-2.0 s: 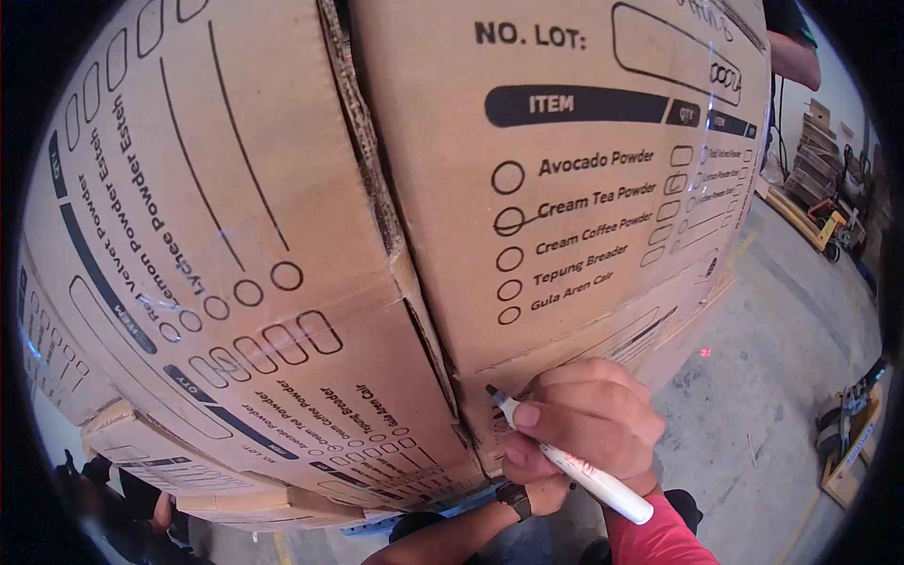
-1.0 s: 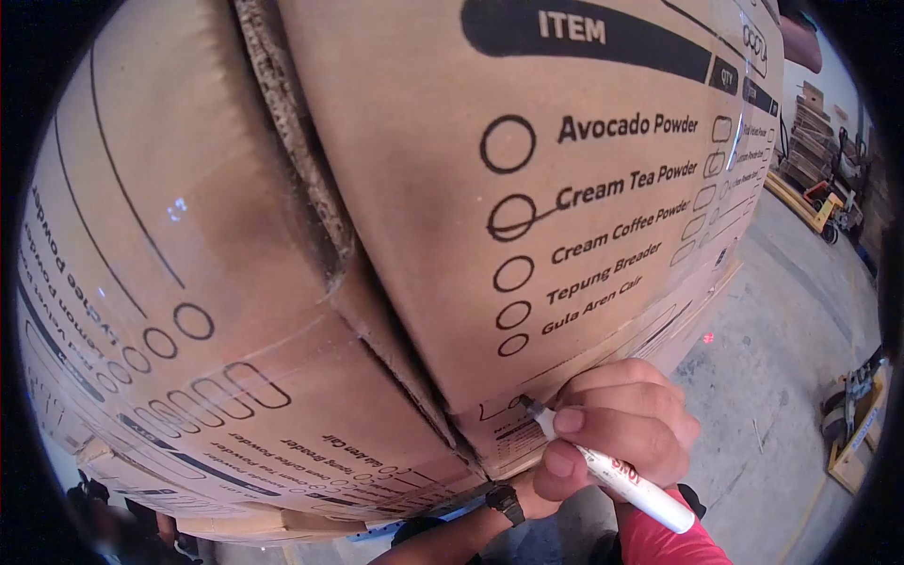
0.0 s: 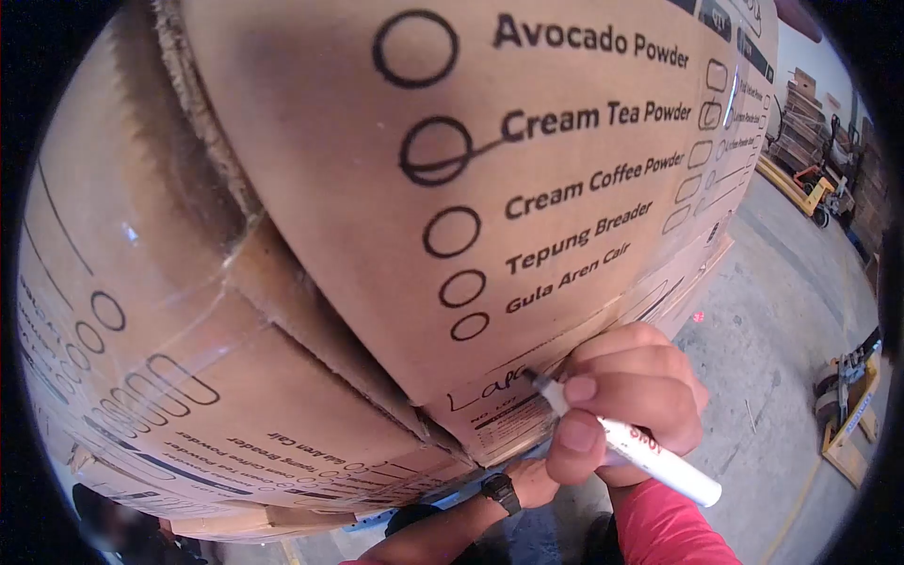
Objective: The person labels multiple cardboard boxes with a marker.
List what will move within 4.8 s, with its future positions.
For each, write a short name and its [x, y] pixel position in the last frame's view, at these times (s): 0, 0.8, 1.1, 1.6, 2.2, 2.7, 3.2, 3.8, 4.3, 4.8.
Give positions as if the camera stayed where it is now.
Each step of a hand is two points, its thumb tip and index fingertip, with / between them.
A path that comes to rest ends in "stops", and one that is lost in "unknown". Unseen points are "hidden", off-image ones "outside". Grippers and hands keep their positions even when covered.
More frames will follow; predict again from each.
white marker pen: [627, 441] [651, 420] [667, 423] [663, 415] [657, 415] [699, 388] [682, 391] [696, 376] [698, 367] [712, 358]
right hand: [535, 410]/[571, 392] [583, 380]/[609, 370] [599, 381]/[619, 366] [600, 360]/[622, 355] [586, 368]/[616, 360] [619, 359]/[645, 350] [612, 352]/[645, 338] [636, 324]/[666, 323] [641, 320]/[667, 318] [666, 314]/[683, 308]

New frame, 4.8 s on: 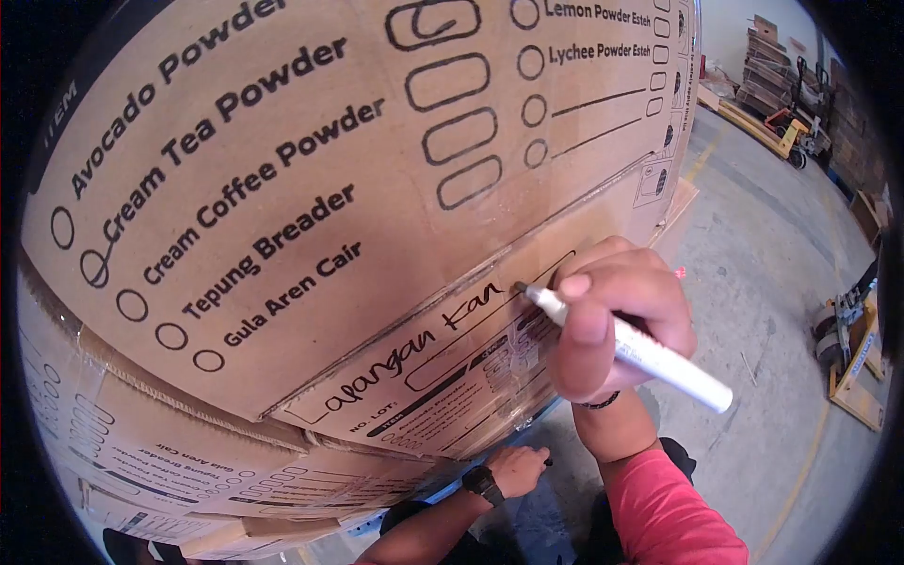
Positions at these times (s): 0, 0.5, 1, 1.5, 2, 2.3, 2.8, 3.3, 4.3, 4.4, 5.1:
white marker pen: [629, 346] [632, 336] [637, 336] [667, 305] [675, 329] [665, 312] [678, 291] [669, 300] [588, 377] [590, 385] [646, 330]
black marker cap: [548, 462] [549, 463] [549, 462] [546, 460] [521, 464] stops
left hand: [542, 466]/[537, 460] [542, 467]/[537, 462] [544, 468]/[539, 463] [542, 465]/[536, 459] [519, 469]/[513, 466] stops
right hand: [555, 296]/[580, 285] [547, 284]/[582, 276] [563, 274]/[591, 268] [639, 274]/[637, 245] [583, 267]/[627, 274] [608, 247]/[626, 265] [620, 225]/[637, 247] [625, 232]/[640, 255] [548, 349]/[570, 337] [555, 348]/[573, 337] [606, 285]/[624, 293]

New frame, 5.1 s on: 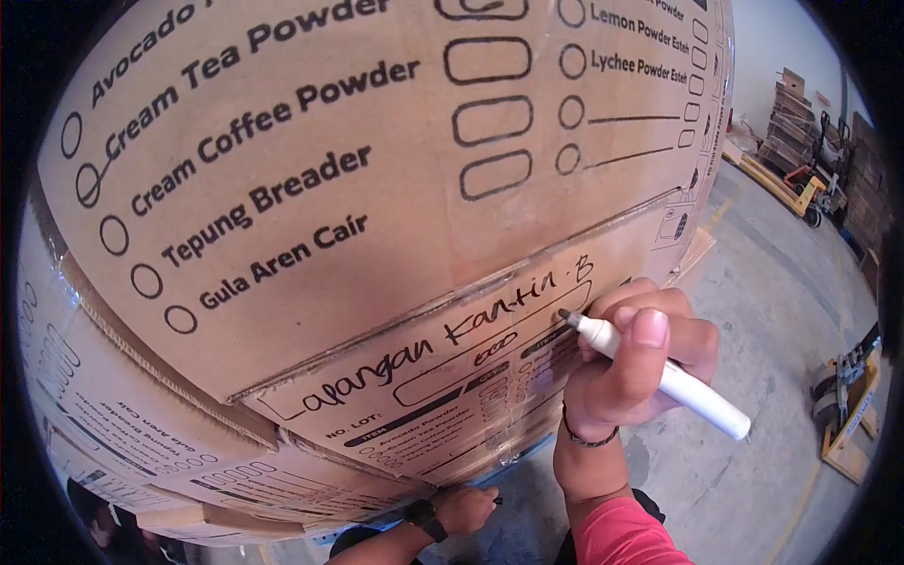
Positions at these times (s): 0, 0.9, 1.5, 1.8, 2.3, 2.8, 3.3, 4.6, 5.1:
white marker pen: [657, 371] [649, 386] [670, 377] [679, 381] [662, 415] [480, 491] [466, 502] [494, 491] [516, 489]
left hand: [493, 507]/[486, 502] [492, 507]/[485, 501] [491, 506]/[483, 502] [493, 507]/[483, 501] [506, 520]/[493, 507] [494, 512]/[489, 501] [497, 516]/[496, 504] [495, 509]/[495, 499] [510, 497]/[521, 485]
right hand: [621, 321]/[638, 331] [614, 322]/[628, 330] [678, 339]/[666, 340] [698, 343]/[669, 348] [711, 437]/[645, 386] [452, 494]/[479, 475] [438, 489]/[443, 483] [456, 474]/[475, 479] [466, 471]/[488, 474]

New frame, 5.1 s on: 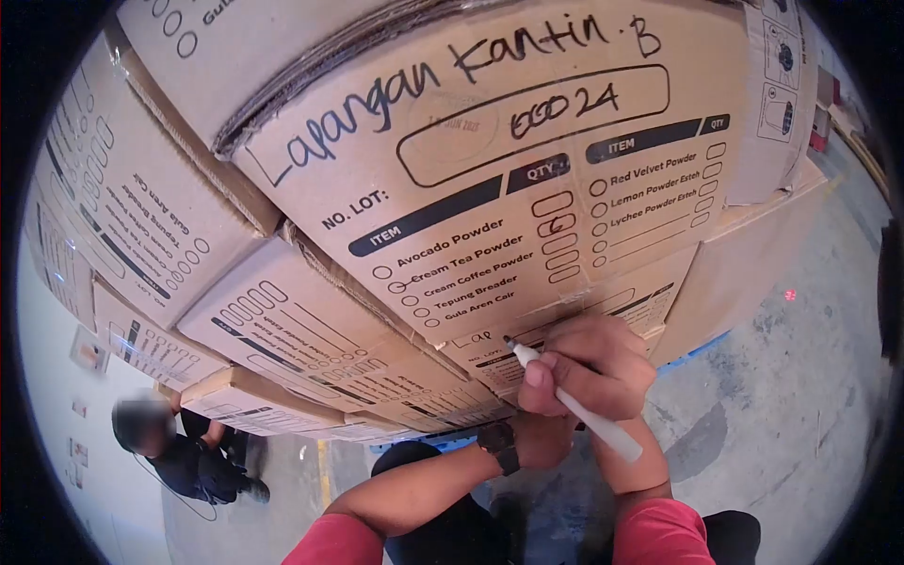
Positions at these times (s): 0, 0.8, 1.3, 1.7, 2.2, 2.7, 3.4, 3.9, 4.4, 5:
white marker pen: [572, 398] [568, 392] [583, 385] [581, 394] [596, 383] [636, 372] [615, 370] [630, 370] [651, 362] [648, 359]
right hand: [519, 360]/[542, 369] [528, 350]/[553, 367] [539, 348]/[562, 357] [539, 349]/[559, 357] [563, 337]/[571, 348] [598, 321]/[609, 337] [579, 330]/[601, 339] [593, 321]/[609, 337] [619, 312]/[631, 328] [616, 311]/[627, 331]

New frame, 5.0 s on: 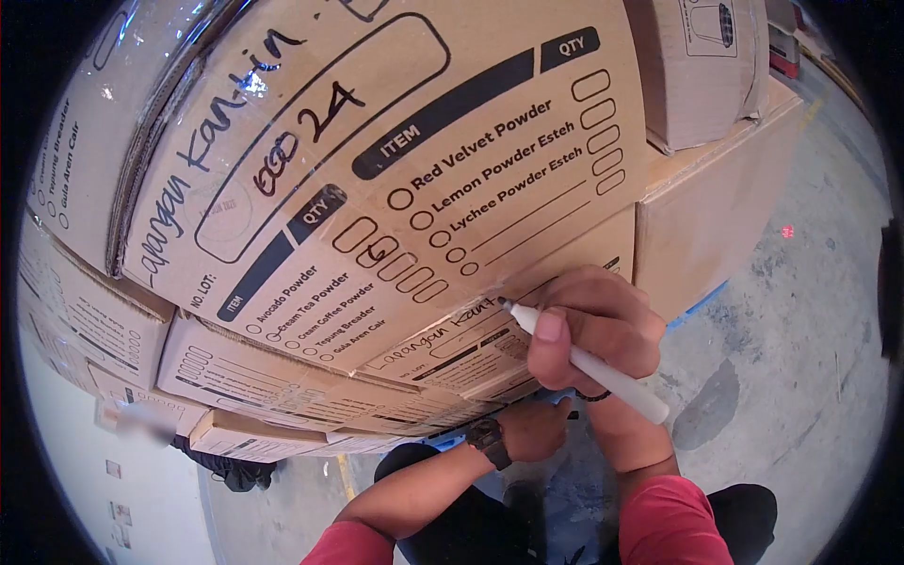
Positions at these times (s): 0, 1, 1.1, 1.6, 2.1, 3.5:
white marker pen: [585, 360] [611, 351] [603, 350] [608, 339] [619, 353] [614, 358]
right hand: [534, 309]/[555, 329] [563, 298]/[577, 312] [555, 300]/[569, 313] [566, 288]/[579, 302] [580, 304]/[590, 323] [584, 305]/[596, 329]

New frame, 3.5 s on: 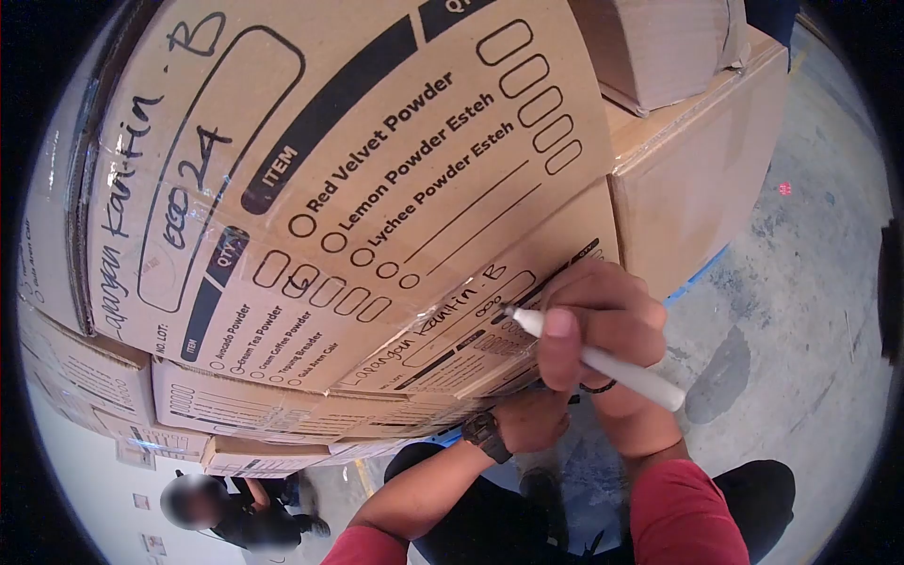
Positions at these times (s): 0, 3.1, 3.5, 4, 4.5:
white marker pen: [596, 357] hidden outside [345, 522] [380, 504]

